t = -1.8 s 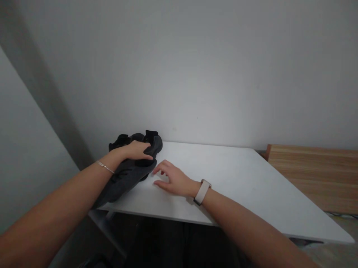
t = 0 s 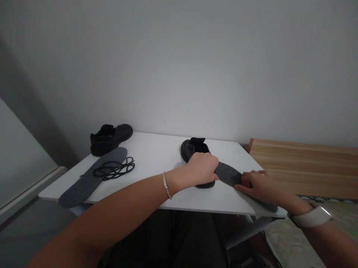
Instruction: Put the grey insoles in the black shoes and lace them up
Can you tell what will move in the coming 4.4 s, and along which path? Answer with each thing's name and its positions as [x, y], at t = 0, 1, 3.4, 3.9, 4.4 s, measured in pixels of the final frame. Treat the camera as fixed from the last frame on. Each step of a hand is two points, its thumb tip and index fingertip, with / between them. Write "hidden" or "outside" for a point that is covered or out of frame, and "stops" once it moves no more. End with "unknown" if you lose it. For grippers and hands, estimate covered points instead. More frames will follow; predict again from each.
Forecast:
black shoe: [197, 158] [200, 165] stops
grey insole: [241, 182] [236, 147] hidden hidden hidden
left hand: [218, 178]/[213, 170] [195, 144]/[198, 140] [191, 144]/[197, 140] stops
right hand: [236, 184]/[247, 189] [240, 157]/[236, 154] [196, 159]/[197, 161] [207, 163]/[204, 169] unknown

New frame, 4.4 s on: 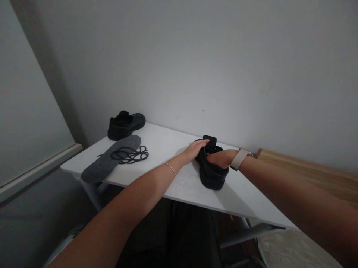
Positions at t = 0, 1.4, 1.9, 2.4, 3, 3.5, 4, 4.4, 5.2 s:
black shoe: [211, 167] hidden [204, 159] [195, 172] [196, 169] stops
black shoelace: [130, 155] [130, 155] [128, 156] [143, 141] [182, 115] [224, 133] [218, 149] [207, 149] [205, 146]

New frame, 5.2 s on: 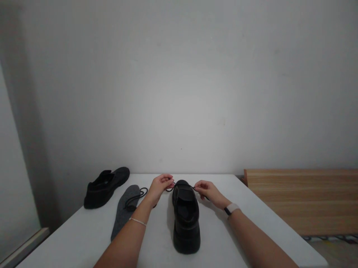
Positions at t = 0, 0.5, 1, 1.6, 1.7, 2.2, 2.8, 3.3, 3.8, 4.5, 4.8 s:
left hand: [175, 180]/[172, 178] [176, 186]/[172, 184] [175, 186]/[173, 185] [177, 188]/[175, 186] [177, 189]/[175, 186] [178, 189]/[180, 186] [178, 189]/[180, 187] [179, 190]/[180, 188] [178, 187]/[180, 187] [182, 185]/[183, 188] [182, 185]/[182, 189]

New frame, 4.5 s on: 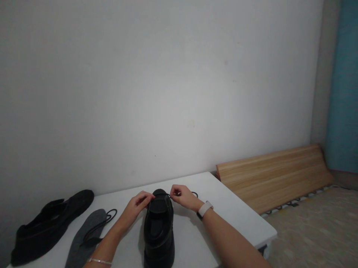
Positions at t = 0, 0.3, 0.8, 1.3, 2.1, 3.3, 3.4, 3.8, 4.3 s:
black shoe: [159, 229] [158, 228] [158, 227] [159, 228] [159, 232] [166, 228] [167, 228] [167, 226] [162, 230]
black shoelace: [164, 195] [165, 195] [165, 194] [165, 196] [185, 195] [152, 197] [152, 198] [153, 182] [137, 179]
left hand: [152, 196]/[155, 200] [153, 196]/[154, 201] [152, 196]/[154, 201] [152, 196]/[155, 201] [147, 201]/[153, 200] [146, 201]/[152, 198] [145, 206]/[152, 200] [140, 207]/[142, 209] [147, 195]/[152, 188]
right hand: [173, 198]/[172, 198] [173, 198]/[172, 198] [172, 198]/[171, 199] [169, 198]/[169, 198] [162, 202]/[158, 198] [156, 198]/[150, 203] [155, 197]/[150, 201] [152, 167]/[153, 168] [148, 135]/[149, 137]

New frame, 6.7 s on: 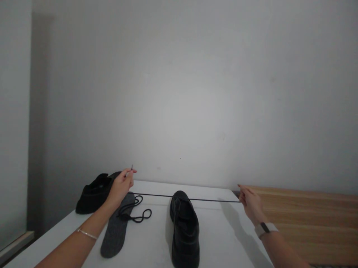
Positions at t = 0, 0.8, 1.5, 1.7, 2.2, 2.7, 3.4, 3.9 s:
left hand: [134, 171]/[136, 173] [172, 198]/[173, 198] [173, 202]/[174, 203] [172, 202]/[174, 203] [174, 202]/[175, 203] [175, 203]/[175, 204] [176, 201]/[174, 203] [172, 204]/[175, 203]
right hand: [239, 185]/[240, 187] [195, 201]/[196, 203] [192, 203]/[195, 205] [192, 203]/[194, 205] [192, 203]/[193, 205] [192, 203]/[192, 204] [192, 203]/[193, 204] [192, 201]/[190, 206]

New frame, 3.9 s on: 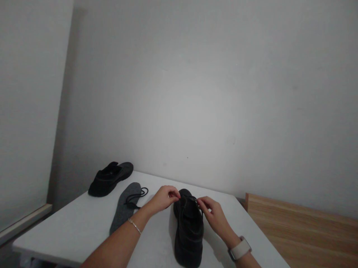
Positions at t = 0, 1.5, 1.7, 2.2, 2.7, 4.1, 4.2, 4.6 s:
black shoelace: [191, 199] [183, 198] [183, 198] [190, 191] [191, 185] [197, 201] [196, 201] [197, 204]
left hand: [178, 200]/[181, 200] [178, 202]/[184, 195] [178, 202]/[184, 196] [176, 202]/[180, 196] [179, 195]/[185, 192] [184, 173]/[184, 188] [185, 181]/[183, 194] [188, 207]/[186, 199]
right hand: [199, 201]/[195, 205] [189, 200]/[184, 201] [189, 200]/[185, 201] [201, 175]/[201, 175] [209, 152]/[210, 152] [213, 176]/[204, 179] [216, 177]/[206, 178] [219, 190]/[210, 190]

